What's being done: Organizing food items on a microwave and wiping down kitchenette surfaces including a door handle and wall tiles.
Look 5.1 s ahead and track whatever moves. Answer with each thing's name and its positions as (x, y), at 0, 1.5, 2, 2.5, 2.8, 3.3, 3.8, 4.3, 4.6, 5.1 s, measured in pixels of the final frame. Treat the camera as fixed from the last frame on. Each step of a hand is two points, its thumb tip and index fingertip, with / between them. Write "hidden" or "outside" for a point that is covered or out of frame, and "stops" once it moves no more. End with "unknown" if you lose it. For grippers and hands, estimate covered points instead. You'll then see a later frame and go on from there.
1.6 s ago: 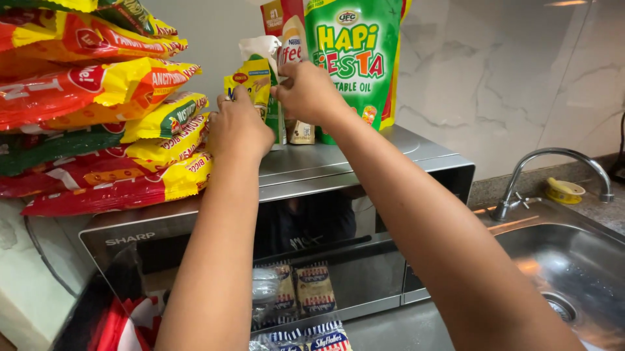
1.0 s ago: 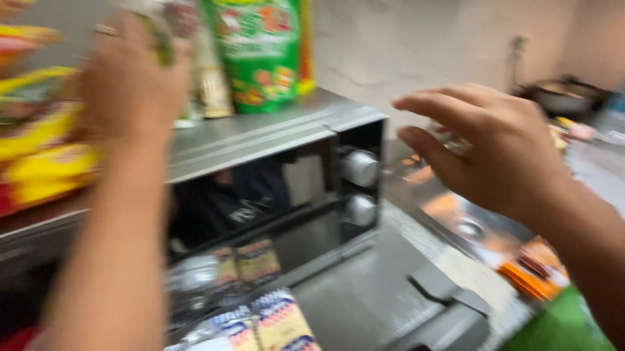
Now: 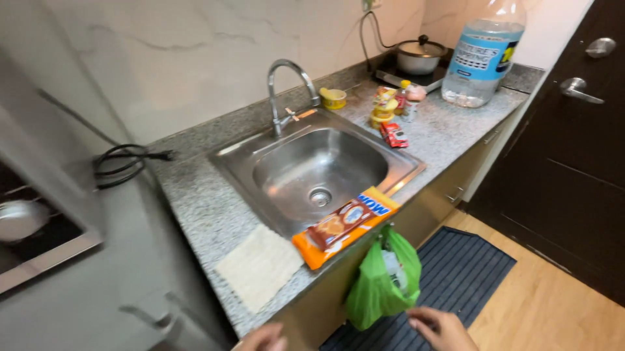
orange snack packs with brown Malkist pack: (344, 226) (337, 234) (271, 132) outside (13, 62) (18, 60) (29, 73) (25, 74) outside outside
left hand: (281, 340)/(277, 326) (332, 262)/(322, 220) (211, 188)/(201, 96) outside outside outside outside outside outside (228, 123)/(234, 67)
right hand: (413, 324)/(410, 314) (355, 239)/(345, 239) (301, 140)/(280, 125) outside outside outside outside outside (52, 164)/(62, 124) (413, 130)/(396, 118)

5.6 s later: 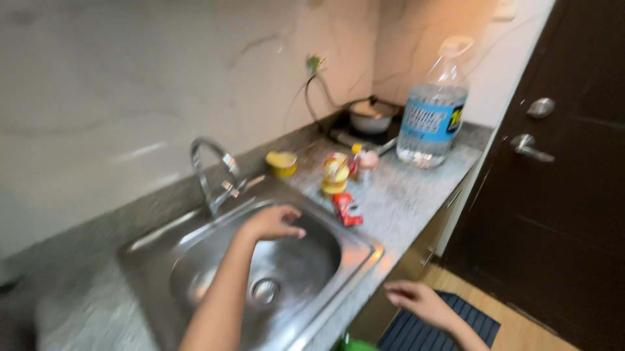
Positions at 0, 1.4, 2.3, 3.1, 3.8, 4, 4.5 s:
yellow margarine tubs with small seasoning boxes: (335, 174) (337, 161) (323, 256) outside hidden hidden hidden
left hand: (299, 235)/(296, 216) (347, 180)/(337, 169) (303, 259)/(316, 251) outside unknown
right hand: (391, 299)/(385, 288) (331, 174)/(336, 145) (319, 288)/(322, 235) outside unknown

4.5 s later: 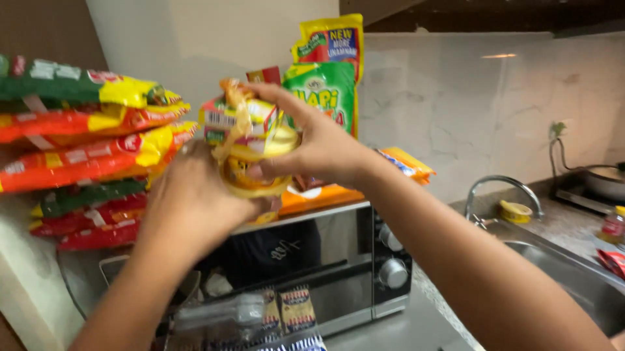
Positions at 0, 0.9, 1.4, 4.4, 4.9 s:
yellow margarine tubs with small seasoning boxes: (250, 146) (232, 176) (231, 162) hidden hidden
left hand: (272, 209)/(225, 151) (223, 216)/(224, 193) (229, 195)/(225, 187) outside (624, 285)/(575, 260)
right hand: (263, 177)/(246, 91) (247, 184)/(226, 131) (236, 180)/(230, 123) outside outside

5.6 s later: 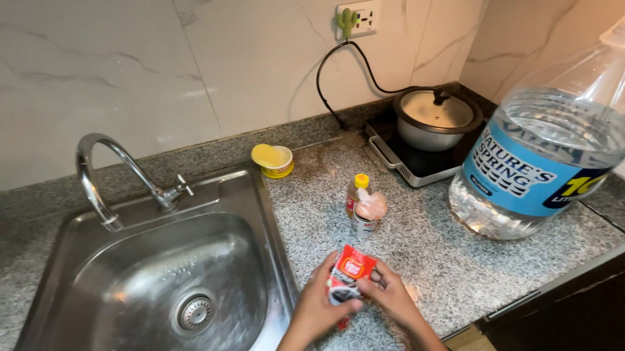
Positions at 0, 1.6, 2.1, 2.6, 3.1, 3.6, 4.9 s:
red Great Taste coffee sachet: (349, 278) outside outside hidden hidden hidden outside
sardine can topped with a small plastic bag: (367, 216) outside outside hidden hidden hidden hidden
left hand: (361, 309)/(334, 252) outside outside unknown
right hand: (359, 282)/(356, 261) outside unknown

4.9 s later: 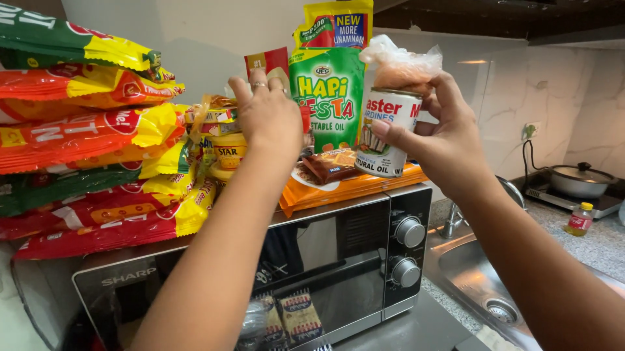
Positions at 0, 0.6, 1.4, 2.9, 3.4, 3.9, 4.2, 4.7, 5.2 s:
red Great Taste coffee sachet: (304, 127) (289, 145) stops
sardine can topped with a small plastic bag: (391, 119) (250, 183) (253, 200) hidden hidden hidden hidden hidden hidden
small Coca-Cola bottle with yellow cap: (579, 220) (579, 220) (579, 220) (579, 220) (579, 220) (579, 220) (579, 220) (586, 226) outside
left hand: (308, 138)/(273, 103) (245, 83)/(233, 82) (257, 130)/(251, 110) outside outside outside outside (591, 238)/(558, 225) outside/(617, 229)
right hand: (381, 131)/(408, 85) (236, 184)/(250, 119) (244, 193)/(271, 124) outside outside outside outside (596, 234)/(586, 216) outside

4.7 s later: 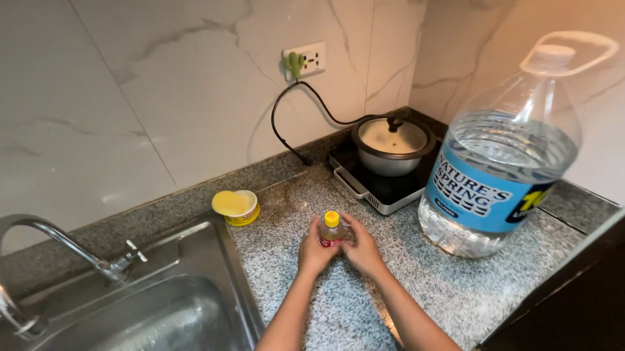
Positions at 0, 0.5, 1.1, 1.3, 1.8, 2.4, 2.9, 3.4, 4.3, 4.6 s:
small Coca-Cola bottle with yellow cap: (331, 231) (311, 298) outside outside hidden hidden hidden hidden hidden hidden
left hand: (344, 245)/(318, 218) (330, 315)/(307, 273) outside outside outside unknown
right hand: (343, 245)/(341, 212) (321, 286)/(352, 283) outside outside outside unknown

